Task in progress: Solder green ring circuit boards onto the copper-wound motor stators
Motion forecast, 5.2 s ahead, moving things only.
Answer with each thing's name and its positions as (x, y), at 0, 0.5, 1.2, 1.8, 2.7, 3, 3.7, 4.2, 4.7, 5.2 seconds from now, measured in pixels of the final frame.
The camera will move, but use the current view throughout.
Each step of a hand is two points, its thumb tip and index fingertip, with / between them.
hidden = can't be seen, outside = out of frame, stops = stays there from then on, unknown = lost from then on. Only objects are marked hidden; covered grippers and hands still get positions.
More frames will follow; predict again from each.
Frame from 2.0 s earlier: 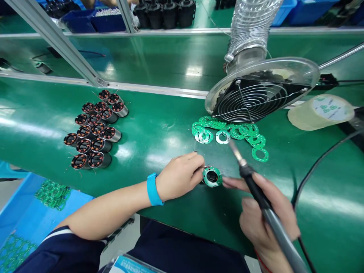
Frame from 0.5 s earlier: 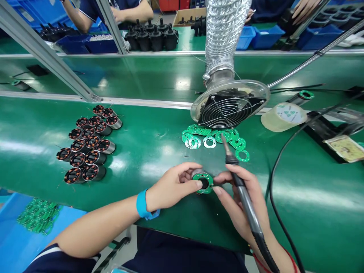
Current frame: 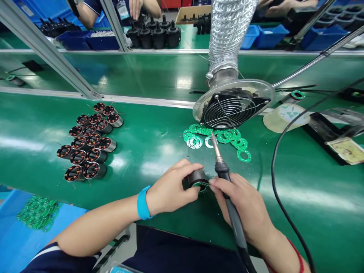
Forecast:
soldering iron: (230, 199) (237, 190) (246, 196) (241, 185) (293, 187) (300, 159) (325, 167) (247, 163) (258, 195) (285, 205)
motor stator with green ring board: (197, 181) (200, 178) (205, 183) (206, 188) (210, 152) (193, 86) (165, 93) stops
copper-wound motor stator: (115, 120) (115, 120) (115, 120) (115, 120) (115, 120) (115, 120) (115, 122) (168, 152) (193, 167) (207, 168)
green ring circuit board: (244, 155) (244, 155) (244, 155) (244, 155) (244, 155) (244, 155) (244, 155) (234, 160) (222, 165) (222, 165)
left hand: (197, 187)/(206, 170) (201, 183)/(204, 164) (208, 189)/(205, 175) (205, 196)/(204, 178) (198, 149)/(196, 147) (192, 90)/(187, 92) (125, 122)/(120, 120) (165, 170)/(170, 165) (193, 176)/(201, 162) (208, 175)/(218, 163)
right hand: (216, 185)/(207, 182) (214, 178)/(220, 165) (220, 184)/(224, 171) (219, 182)/(219, 166) (277, 176)/(264, 165) (287, 147)/(278, 134) (290, 156)/(290, 139) (235, 163)/(234, 151) (240, 180)/(233, 166) (259, 190)/(252, 185)

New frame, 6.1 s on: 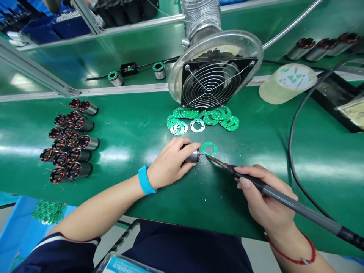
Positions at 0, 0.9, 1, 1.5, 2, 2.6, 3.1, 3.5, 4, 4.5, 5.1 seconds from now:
soldering iron: (264, 188) (228, 168) (219, 169) (210, 174) (213, 186) (243, 187) (240, 189) (211, 176) (207, 186) (240, 186) (225, 181)
copper-wound motor stator: (192, 155) (190, 162) (190, 164) (189, 164) (189, 165) (189, 165) (191, 164) (192, 163) (190, 164) (193, 163) (194, 163)
green ring circuit board: (209, 149) (200, 164) (195, 164) (196, 163) (196, 163) (196, 164) (197, 163) (198, 161) (196, 164) (199, 162) (199, 161)
left hand: (193, 160)/(201, 147) (196, 175)/(198, 158) (193, 173)/(195, 157) (183, 158)/(185, 160) (190, 157)/(188, 158) (188, 155)/(186, 156) (188, 154)/(186, 156) (187, 160)/(186, 156) (190, 158)/(189, 158) (184, 157)/(185, 158) (184, 156)/(184, 158)
right hand: (239, 176)/(235, 171) (204, 160)/(203, 148) (199, 161)/(197, 148) (193, 168)/(188, 152) (199, 169)/(188, 160) (237, 184)/(223, 171) (224, 181)/(221, 165) (195, 168)/(191, 151) (195, 171)/(186, 160) (225, 181)/(218, 164) (206, 171)/(204, 149)

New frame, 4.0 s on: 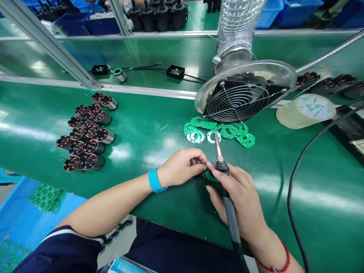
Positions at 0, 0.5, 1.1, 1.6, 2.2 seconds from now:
soldering iron: (227, 199) (265, 204) (248, 196) (232, 188) (250, 202)
right hand: (212, 181)/(209, 169) (247, 197)/(242, 179) (225, 183)/(229, 162) (211, 177)/(216, 158) (226, 184)/(229, 168)

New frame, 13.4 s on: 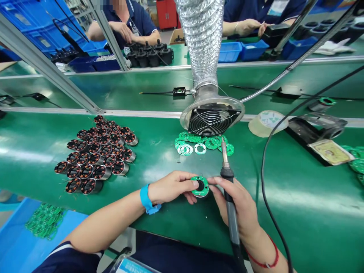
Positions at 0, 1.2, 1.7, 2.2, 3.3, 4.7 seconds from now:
soldering iron: (230, 199) (228, 201) (227, 188) (217, 200) (225, 191) hidden
copper-wound motor stator: (199, 189) (195, 190) (191, 179) (194, 192) (191, 191) (165, 99)
green ring circuit board: (199, 186) (196, 195) (193, 185) (195, 191) (194, 195) (166, 96)
left hand: (205, 183)/(204, 187) (196, 193)/(202, 181) (193, 184)/(196, 169) (202, 190)/(202, 178) (200, 202)/(203, 190) (170, 95)/(165, 94)
right hand: (212, 185)/(209, 179) (209, 187)/(201, 183) (204, 180)/(207, 166) (194, 199)/(198, 176) (203, 185)/(205, 166) unknown

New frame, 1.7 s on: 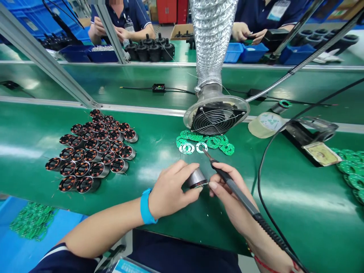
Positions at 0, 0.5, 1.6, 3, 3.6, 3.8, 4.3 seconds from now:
soldering iron: (233, 187) (224, 199) (231, 190) hidden (263, 173) (228, 165) (219, 152)
copper-wound motor stator: (196, 178) (201, 191) (198, 190) (169, 95) (146, 94) stops
green ring circuit board: (199, 184) (202, 190) (200, 194) (170, 92) (146, 90) stops
copper-wound motor stator: (127, 152) (127, 152) (127, 152) hidden (131, 154) (146, 155) (161, 156)
left hand: (198, 183)/(201, 168) (208, 189)/(206, 177) (205, 201)/(207, 188) (172, 91)/(167, 90) (130, 163)/(127, 159) (149, 166)/(148, 162) (196, 157)/(195, 141)
right hand: (209, 179)/(212, 165) (199, 198)/(205, 175) (208, 184)/(210, 165) unknown

